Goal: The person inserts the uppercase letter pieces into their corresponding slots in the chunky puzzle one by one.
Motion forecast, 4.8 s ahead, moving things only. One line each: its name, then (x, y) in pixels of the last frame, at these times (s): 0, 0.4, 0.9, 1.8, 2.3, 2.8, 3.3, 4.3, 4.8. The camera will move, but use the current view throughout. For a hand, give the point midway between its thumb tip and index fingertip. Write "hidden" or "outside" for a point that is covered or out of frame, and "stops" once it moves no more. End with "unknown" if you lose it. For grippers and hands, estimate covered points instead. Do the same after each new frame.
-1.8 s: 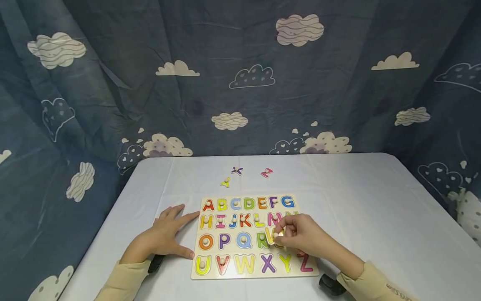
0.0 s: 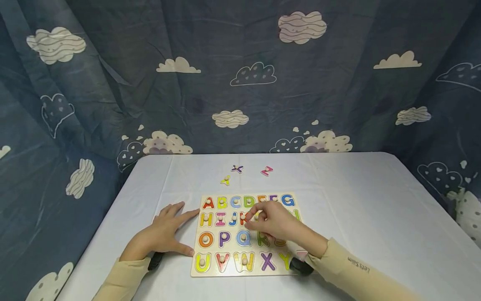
purple letter X piece: (238, 169) (238, 169) (238, 169) (237, 169) (242, 173) (245, 174) (254, 179) (268, 260) (266, 261)
right hand: (253, 224) (250, 189) (260, 170) (244, 169) (249, 172) (251, 173) (260, 179) (274, 258) (271, 259)

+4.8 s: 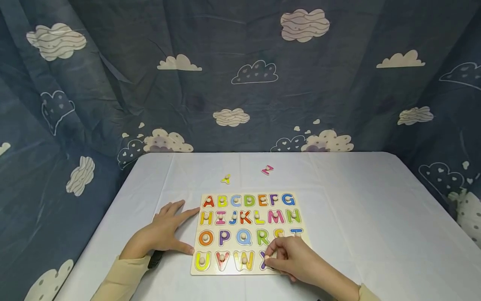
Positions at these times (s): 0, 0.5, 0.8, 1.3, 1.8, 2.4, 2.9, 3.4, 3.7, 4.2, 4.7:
yellow letter Y piece: (226, 179) (226, 179) (226, 179) (226, 179) (225, 181) (231, 178) (236, 176) (243, 180) (250, 191) (269, 216) (279, 243)
right hand: (271, 259) (265, 230) (246, 190) (235, 177) (234, 179) (239, 179) (244, 178) (251, 184) (258, 194) (277, 218) (286, 243)

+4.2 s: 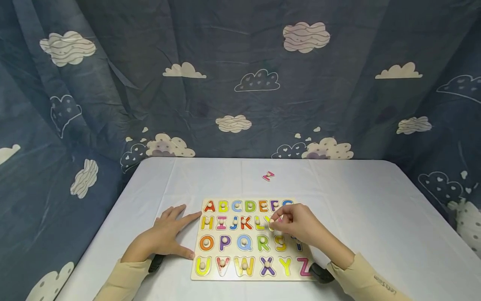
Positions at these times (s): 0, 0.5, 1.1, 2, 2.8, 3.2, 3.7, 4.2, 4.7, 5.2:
yellow letter Y piece: (270, 222) (280, 249) (286, 266) stops
pink letter Z piece: (268, 176) (268, 176) (268, 176) (268, 176) (268, 176) (269, 177) (284, 177) (294, 192) (301, 212) hidden
right hand: (278, 223) (286, 249) (291, 266) (290, 197) (276, 176) (275, 178) (289, 180) (299, 194) (306, 214) unknown

